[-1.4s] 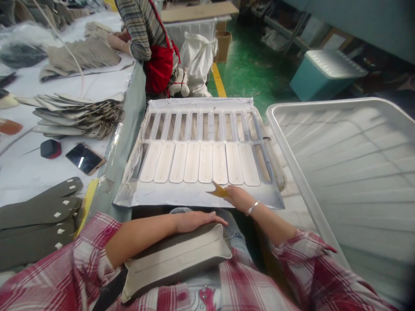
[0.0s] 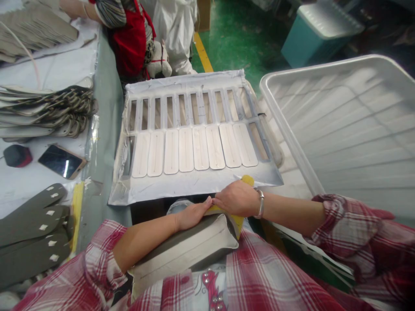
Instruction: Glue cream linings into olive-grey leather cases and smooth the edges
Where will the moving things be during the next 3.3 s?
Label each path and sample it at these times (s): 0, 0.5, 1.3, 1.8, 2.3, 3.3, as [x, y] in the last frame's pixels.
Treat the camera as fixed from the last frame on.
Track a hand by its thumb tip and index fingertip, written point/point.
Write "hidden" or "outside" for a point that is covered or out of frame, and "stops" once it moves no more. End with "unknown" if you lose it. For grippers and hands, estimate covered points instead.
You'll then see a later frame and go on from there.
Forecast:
olive-grey leather case with cream lining: [184, 251] [185, 248] [186, 247] [188, 256] [186, 258] [189, 256]
yellow forked smoothing tool: [235, 214] [236, 215] [237, 223] [244, 239] [268, 224] [289, 264]
left hand: [211, 200]/[219, 205] [214, 202]/[219, 216] [217, 210]/[223, 223] [226, 222]/[229, 213] [220, 217]/[226, 212] [221, 223]/[232, 216]
right hand: [212, 201]/[223, 203] [213, 200]/[223, 204] [216, 203]/[226, 210] [224, 214]/[231, 220] [246, 198]/[252, 212] [269, 249]/[256, 243]

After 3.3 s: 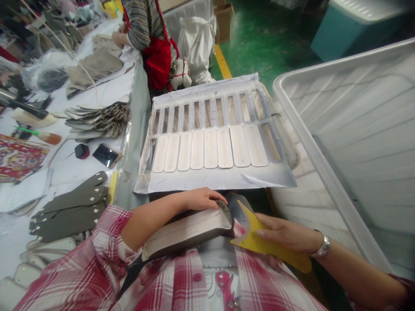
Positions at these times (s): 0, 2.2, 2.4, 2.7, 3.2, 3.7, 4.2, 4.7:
olive-grey leather case with cream lining: [187, 231] hidden [183, 231] [202, 235] [173, 230] [171, 225] [168, 224] [169, 220]
yellow forked smoothing tool: [267, 242] hidden [259, 227] [261, 249] [246, 238] [242, 237] [240, 235] [231, 231]

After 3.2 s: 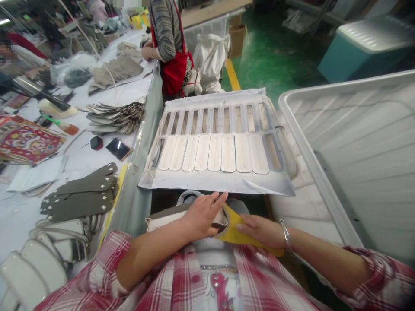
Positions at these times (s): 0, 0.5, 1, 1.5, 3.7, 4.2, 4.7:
olive-grey leather case with cream lining: [176, 219] [175, 215] [172, 214] [173, 210] [169, 222] stops
yellow forked smoothing tool: [243, 233] [239, 231] [238, 230] [229, 226] [236, 179] [239, 178] [216, 170]
left hand: [219, 228]/[226, 194] [210, 231]/[224, 197] [208, 225]/[224, 199] [207, 230]/[223, 198] [212, 235]/[212, 200] stops
right hand: [235, 225]/[239, 233] [231, 224]/[236, 234] [228, 222]/[232, 232] [226, 224]/[224, 229] [223, 176]/[224, 181] [223, 175]/[223, 184] [205, 175]/[209, 182]

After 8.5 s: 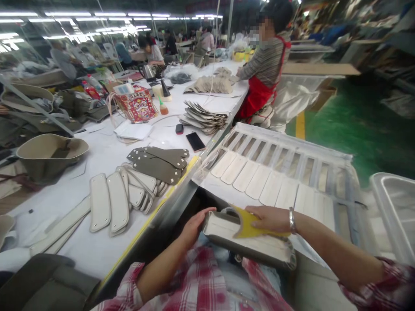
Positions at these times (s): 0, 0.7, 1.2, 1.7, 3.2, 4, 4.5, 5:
yellow forked smoothing tool: [254, 225] [215, 205] [220, 212] [223, 214] [216, 277] [202, 245] [207, 247] [209, 250]
left hand: [202, 210]/[212, 208] [194, 210]/[206, 216] unknown
right hand: [252, 225]/[245, 219] [199, 204]/[208, 203] [202, 209]/[210, 208] [205, 208]/[213, 208] [216, 255]/[216, 264] [202, 240]/[196, 249] [206, 244]/[200, 253] [208, 244]/[202, 255]

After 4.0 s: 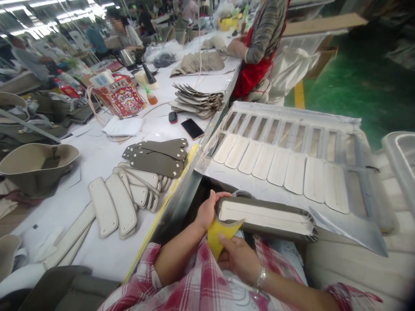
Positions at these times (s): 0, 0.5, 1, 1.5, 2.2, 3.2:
olive-grey leather case with cream lining: [266, 218] [271, 221] [275, 224] [278, 226] [265, 231] [261, 228]
yellow forked smoothing tool: [219, 237] [224, 238] [227, 241] [234, 244] [265, 236] [225, 197]
left hand: [211, 191]/[230, 196] [216, 192]/[232, 200] [220, 195]/[233, 202] [239, 200]/[235, 207] [218, 218]/[221, 203] [219, 222]/[218, 200]
right hand: [218, 233]/[213, 241] [223, 236]/[217, 245] [225, 236]/[220, 247] [231, 234]/[229, 243] [268, 228]/[262, 223] [216, 195]/[212, 194]

